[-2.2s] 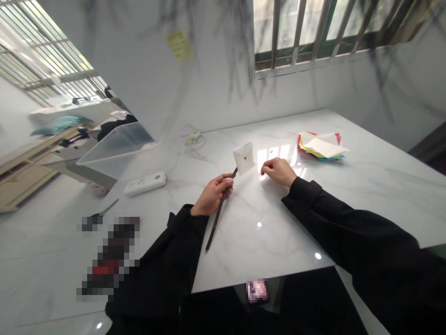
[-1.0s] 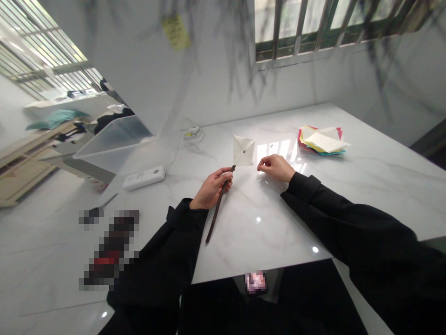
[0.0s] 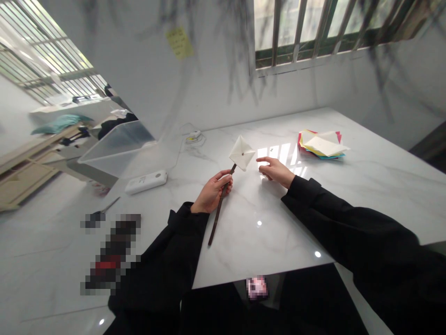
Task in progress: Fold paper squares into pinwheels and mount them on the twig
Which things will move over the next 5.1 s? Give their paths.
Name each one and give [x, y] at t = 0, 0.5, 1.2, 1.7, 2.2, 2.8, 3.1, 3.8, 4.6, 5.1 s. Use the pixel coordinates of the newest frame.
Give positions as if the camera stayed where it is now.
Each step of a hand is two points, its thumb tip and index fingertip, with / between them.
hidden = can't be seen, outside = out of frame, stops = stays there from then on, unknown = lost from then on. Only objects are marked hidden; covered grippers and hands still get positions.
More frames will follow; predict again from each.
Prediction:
white paper square: [242, 153] [247, 156] [249, 158] [247, 157] stops
right hand: [260, 171]/[255, 162] [264, 172]/[260, 174] [269, 166]/[263, 153] [267, 170]/[262, 164] [264, 174]/[261, 178] [255, 182]/[251, 187] [264, 169]/[261, 156] [267, 169]/[261, 167] [262, 171]/[258, 159] [259, 178]/[257, 181]

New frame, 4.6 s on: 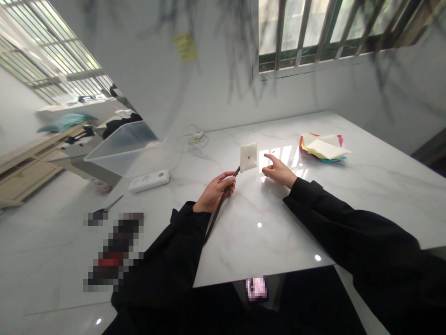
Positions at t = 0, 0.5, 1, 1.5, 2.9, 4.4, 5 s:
right hand: [264, 172]/[260, 161] [261, 179]/[259, 182] [261, 179]/[258, 181] [262, 175]/[259, 162] [257, 180]/[251, 176] [271, 163]/[268, 139] [268, 174]/[266, 178]

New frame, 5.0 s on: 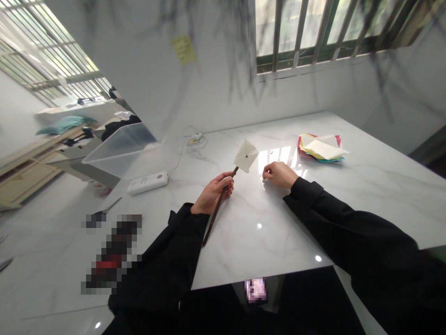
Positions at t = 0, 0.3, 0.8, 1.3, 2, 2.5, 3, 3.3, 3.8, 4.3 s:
brown twig: [217, 207] [230, 200] [246, 205] [246, 213] [241, 234] [231, 242] [238, 222] stops
white paper square: [246, 155] [217, 144] [219, 159] [216, 167] [232, 175] [235, 175] [244, 167] [243, 167] [239, 174] [239, 175]
small metal pin: [247, 156] [218, 144] [220, 159] [217, 166] [233, 176] [235, 174] [246, 166] [244, 166] [240, 172] [240, 174]
left hand: [233, 178]/[234, 174] [225, 173]/[224, 168] [226, 174]/[225, 172] [218, 169]/[216, 165] [233, 175]/[235, 174] [235, 175]/[236, 175] [230, 171]/[230, 169] [216, 162]/[228, 164] [238, 176]/[238, 173] [238, 178]/[237, 174]
right hand: [267, 175]/[265, 179] [242, 187]/[240, 194] [238, 199]/[243, 209] [240, 211]/[241, 218] [240, 181]/[241, 184] [243, 179]/[246, 179] [252, 170]/[256, 171] [251, 169]/[254, 171] [247, 173]/[250, 176] [247, 175]/[249, 173]

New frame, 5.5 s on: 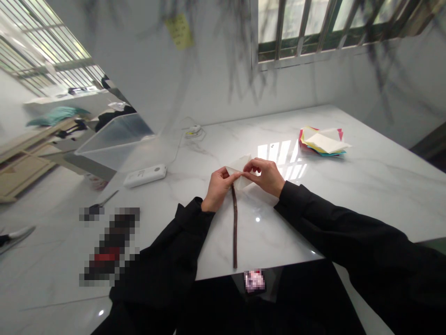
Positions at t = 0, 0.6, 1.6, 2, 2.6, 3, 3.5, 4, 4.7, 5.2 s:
white paper square: [240, 172] [228, 163] [231, 159] [240, 166] [245, 155] [237, 169] [229, 172] [224, 169] [194, 163] [187, 180]
left hand: [243, 172]/[240, 169] [226, 164]/[224, 164] [221, 165]/[218, 163] [241, 172]/[237, 164] [229, 164]/[224, 161] [229, 165]/[219, 156] [210, 157]/[215, 167] [207, 156]/[212, 163] [195, 181]/[198, 170] [194, 180]/[192, 169]
right hand: [242, 173]/[245, 174] [245, 164]/[248, 167] [256, 157]/[254, 151] [248, 167]/[248, 150] [259, 147]/[258, 162] [241, 173]/[243, 174] [241, 167]/[243, 176] [237, 179]/[241, 183] [245, 169]/[242, 171] [244, 172]/[241, 177]

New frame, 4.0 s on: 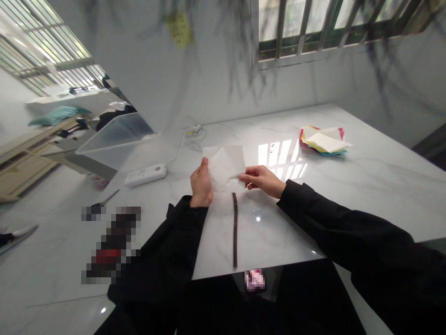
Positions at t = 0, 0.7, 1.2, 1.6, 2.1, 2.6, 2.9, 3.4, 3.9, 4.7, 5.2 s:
brown twig: [236, 217] [236, 217] [236, 217] [236, 217] [245, 212] [246, 203] [249, 209] [256, 212] stops
white paper square: [224, 168] [195, 163] [187, 179] [182, 178] stops
white paper square: [330, 141] [330, 141] [330, 141] [330, 141] [330, 141] [329, 137] [327, 137] [328, 140] [328, 119] [228, 158] [230, 166]
left hand: [207, 156]/[213, 162] [196, 181]/[198, 169] [194, 179]/[192, 168] [191, 179]/[188, 168] [250, 202]/[253, 183] [253, 193]/[252, 168] [257, 199]/[254, 176] [244, 174]/[248, 167] [237, 167]/[241, 165] [223, 162]/[224, 160] [228, 166]/[224, 158]
right hand: [237, 178]/[242, 182] [245, 168]/[243, 170] [244, 171]/[242, 176] [244, 173]/[241, 179] [266, 147]/[264, 151] [310, 143]/[311, 141] [312, 144]/[313, 143] [312, 139]/[313, 139] [334, 115]/[328, 113] [235, 175]/[231, 167] [246, 164]/[242, 161]

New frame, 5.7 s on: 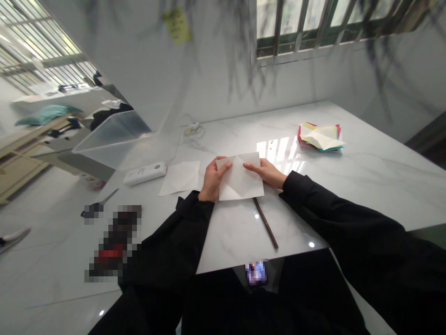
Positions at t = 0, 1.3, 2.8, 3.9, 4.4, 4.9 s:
white paper square: [240, 176] [239, 162] [238, 163] [238, 167] [238, 169] [242, 172]
left hand: [234, 163]/[228, 162] [230, 157]/[234, 156] [234, 162]/[233, 159] [239, 167]/[236, 160] [240, 171]/[237, 162] [246, 176]/[241, 159]
right hand: [244, 164]/[241, 167] [247, 159]/[250, 164] [245, 164]/[252, 170] [243, 167]/[250, 172] [243, 168]/[244, 173] [241, 172]/[244, 175]

